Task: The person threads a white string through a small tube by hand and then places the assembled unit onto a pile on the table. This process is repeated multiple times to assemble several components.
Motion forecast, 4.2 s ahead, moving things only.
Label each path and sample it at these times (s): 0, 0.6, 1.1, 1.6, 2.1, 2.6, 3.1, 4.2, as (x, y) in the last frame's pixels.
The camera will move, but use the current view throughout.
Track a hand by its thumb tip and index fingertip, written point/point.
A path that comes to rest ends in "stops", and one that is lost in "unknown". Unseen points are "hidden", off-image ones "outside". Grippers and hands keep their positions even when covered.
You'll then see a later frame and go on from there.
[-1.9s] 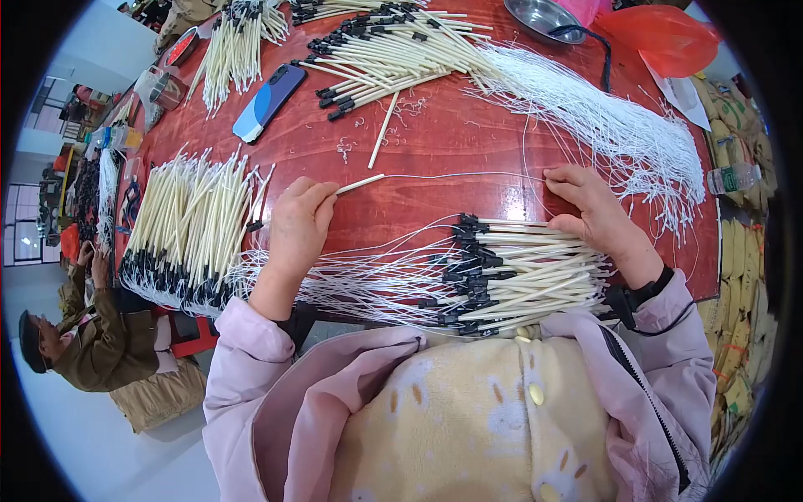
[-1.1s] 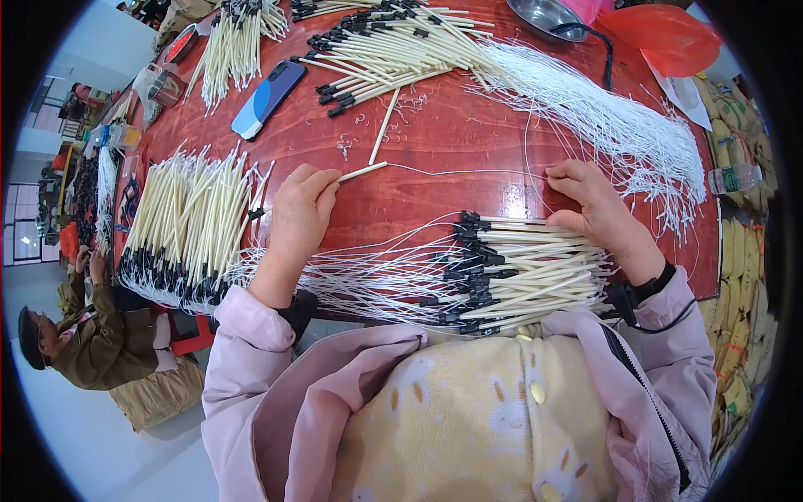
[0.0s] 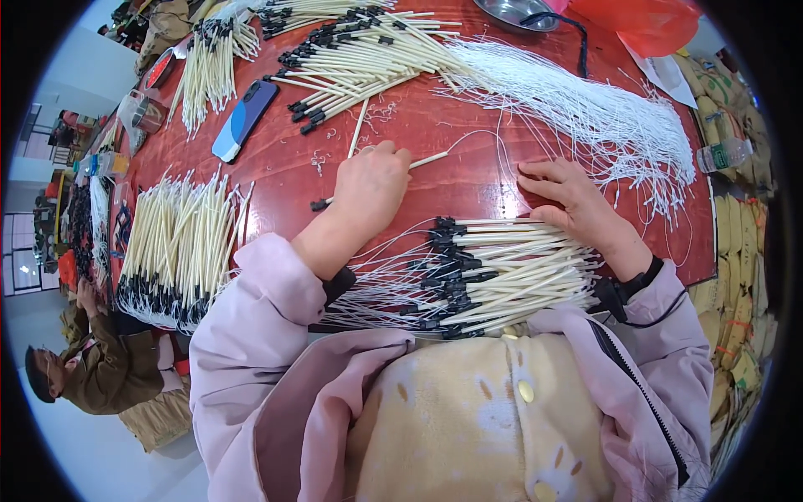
cream tube with black tip: (380, 178) (373, 182) (380, 189) (400, 185) (451, 176) (456, 170) (530, 290) hidden
thin white string: (467, 134) (475, 144) (474, 173) (484, 180) (450, 177) (386, 167) (395, 324) hidden
left hand: (404, 175)/(403, 168) (440, 165)/(471, 140) (446, 186)/(471, 172) (440, 182)/(441, 174) (435, 161)/(419, 140) (340, 149)/(333, 153) (196, 266)/(195, 270) (479, 165)/(478, 176)
right hand: (538, 217)/(526, 180) (539, 215)/(525, 182) (535, 212)/(521, 179) (536, 208)/(521, 179) (534, 199)/(526, 156) (518, 168)/(525, 165) (594, 278)/(603, 272) (577, 186)/(578, 181)

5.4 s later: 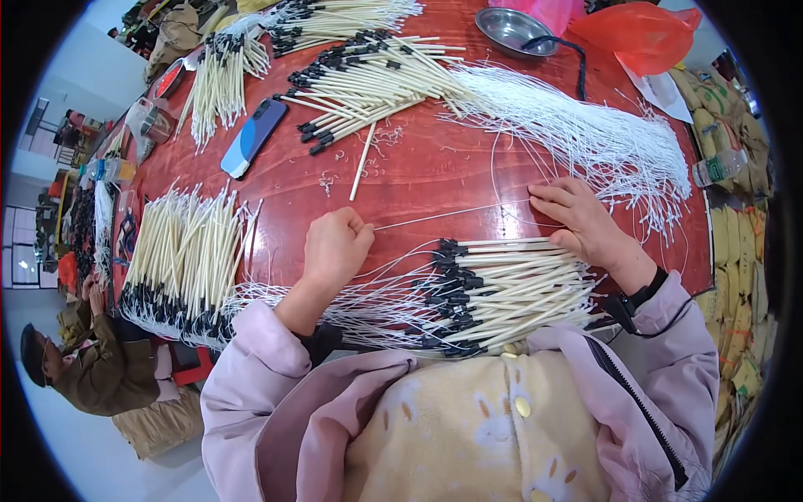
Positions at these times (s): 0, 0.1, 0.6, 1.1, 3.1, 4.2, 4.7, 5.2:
cream tube with black tip: (366, 151) (366, 151) (371, 137) (317, 91) (297, 248) (331, 218) (338, 223) (383, 215)
thin white string: (449, 213) (443, 213) (444, 206) (441, 207) (437, 200) (441, 176) (444, 205) (461, 206)
left hand: (367, 221)/(353, 229) (357, 209)/(342, 213) (363, 164)/(363, 159) (356, 75)/(362, 64) (347, 231)/(346, 223) (386, 191)/(407, 166) (387, 208)/(402, 198) (425, 209)/(424, 199)
right hand: (548, 242)/(537, 201) (548, 238)/(538, 199) (546, 231)/(534, 196) (541, 229)/(532, 197) (534, 237)/(530, 196) (538, 236)/(526, 205) (532, 239)/(522, 205) (529, 239)/(521, 203)

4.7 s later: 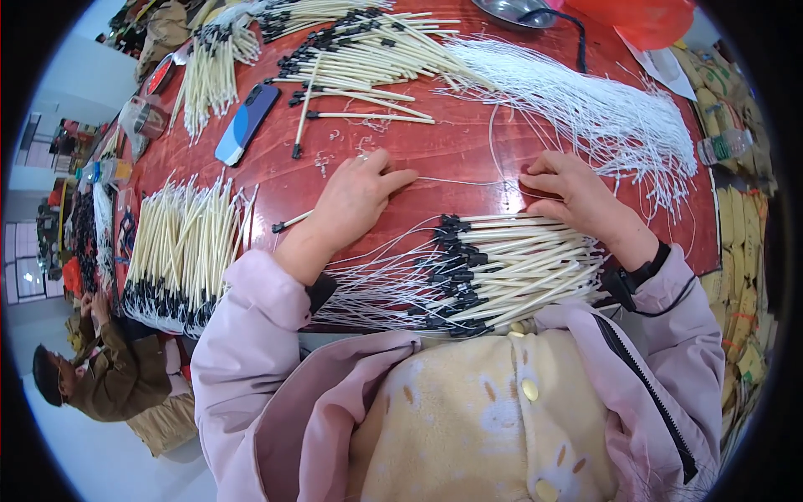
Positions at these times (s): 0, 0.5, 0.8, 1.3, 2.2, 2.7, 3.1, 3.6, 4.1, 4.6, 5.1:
cream tube with black tip: (336, 203) (382, 194) (434, 174) (435, 171) (540, 296) hidden hidden hidden hidden hidden hidden
cream tube with black tip: (306, 103) (306, 103) (306, 103) (306, 103) (306, 103) (306, 103) (306, 103) (306, 103) (306, 103) (306, 103) (301, 84)
thin white string: (445, 181) (463, 181) (440, 174) (413, 172) (422, 343) hidden hidden hidden hidden hidden hidden
thin white string: hidden hidden hidden hidden (498, 152) (498, 152) (488, 138) (495, 177) (434, 178) (450, 184) (445, 187)
left hand: (387, 186)/(401, 176) (426, 186)/(425, 176) (494, 175)/(494, 162) (356, 155)/(341, 159) (164, 288)/(161, 279) (457, 189)/(458, 171) (496, 185)/(495, 175) (493, 179)/(491, 169) (418, 176)/(409, 178) (356, 193)/(346, 194) (306, 77)/(296, 70)
right hand: (538, 215)/(526, 180) (534, 215)/(525, 177) (524, 214)/(512, 175) (504, 187)/(496, 163) (594, 266)/(605, 265) (561, 235)/(556, 209) (557, 246)/(556, 210) (563, 237)/(560, 187) (533, 231)/(525, 168) (552, 235)/(553, 170) (552, 235)/(554, 178)

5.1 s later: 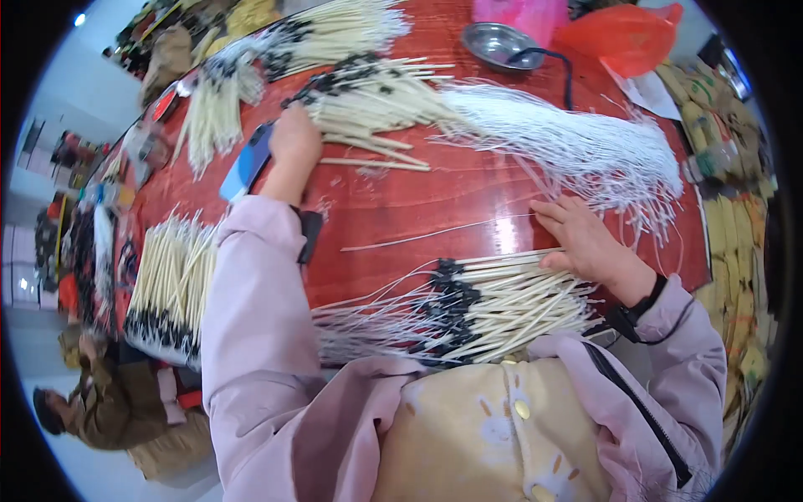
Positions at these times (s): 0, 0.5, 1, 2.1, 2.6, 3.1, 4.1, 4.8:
cream tube with black tip: (299, 132) (288, 105) (279, 273) (278, 274) (324, 244) (342, 240) (438, 211) (430, 218)
thin white string: (435, 232) (439, 232) (432, 228) (429, 231) (447, 181) (445, 195) (455, 212) (493, 219)
left hand: (303, 125)/(294, 118) (287, 109)/(288, 105) (306, 258)/(309, 250) (315, 259)/(318, 250) (358, 234)/(365, 223) (388, 228)/(416, 198) (476, 216)/(479, 210) (478, 216)/(478, 203)
right hand: (536, 271)/(537, 217) (523, 268)/(527, 214) (534, 263)/(534, 212) (528, 270)/(536, 210) (527, 266)/(535, 212) (528, 266)/(535, 211) (517, 275)/(513, 213) (512, 242)/(502, 182)

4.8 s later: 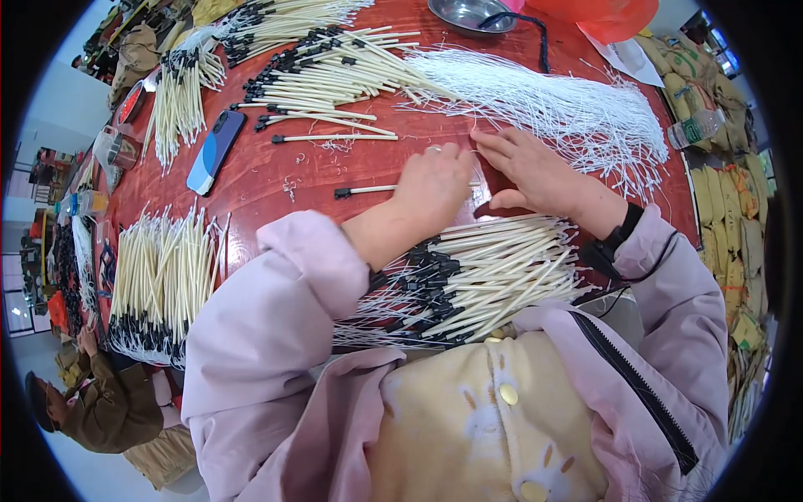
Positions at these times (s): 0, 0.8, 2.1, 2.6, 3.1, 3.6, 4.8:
cream tube with black tip: (408, 187) (383, 185) (391, 180) (397, 177) (415, 174) (510, 296) hidden
thin white string: (474, 186) (463, 168) (464, 176) (387, 178) (335, 187) (362, 337) hidden
left hand: (458, 182)/(458, 169) (450, 174)/(450, 160) (452, 182)/(447, 165) (330, 189)/(312, 182) (270, 192)/(265, 197) (198, 307)/(186, 302) (501, 134)/(497, 128)
right hand: (495, 208)/(482, 146) (489, 215)/(482, 153) (489, 202)/(480, 145) (480, 188)/(460, 144) (495, 172)/(496, 169) (573, 267)/(572, 254) (550, 194)/(544, 156)

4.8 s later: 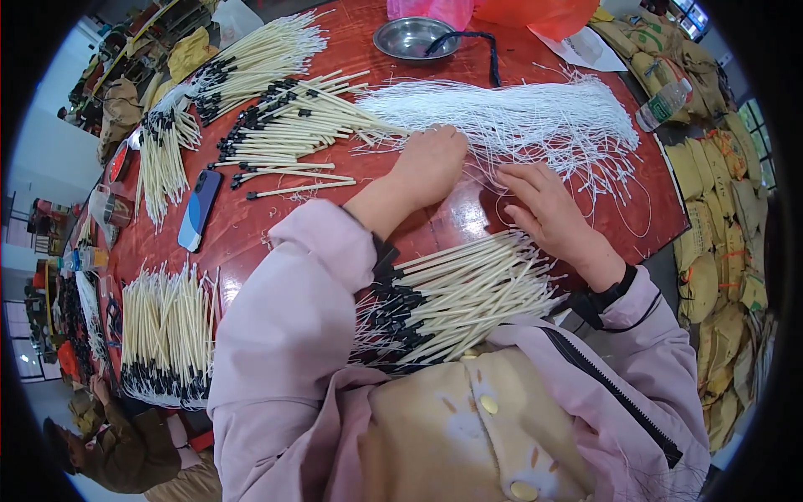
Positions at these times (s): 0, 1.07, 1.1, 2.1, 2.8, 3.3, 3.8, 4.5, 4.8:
cream tube with black tip: (301, 188) (301, 188) (301, 188) (240, 300) (254, 297) (255, 298) (256, 294) (293, 256) (370, 232)
thin white string: (477, 166) (395, 230) (395, 230) (387, 229) (378, 230) (378, 224) (377, 221) (392, 221) (420, 230)
left hand: (458, 160)/(453, 154) (308, 250)/(298, 256) (305, 254)/(295, 260) (269, 275)/(270, 268) (283, 274)/(284, 268) (284, 273)/(284, 268) (283, 266)/(283, 261) (328, 238)/(329, 233) (426, 241)/(423, 229)
right hand: (512, 210)/(499, 174) (500, 259)/(498, 203) (500, 258)/(500, 205) (499, 246)/(499, 203) (493, 251)/(497, 203) (493, 252)/(498, 204) (494, 249)/(497, 203) (501, 245)/(501, 209) (472, 247)/(459, 201)

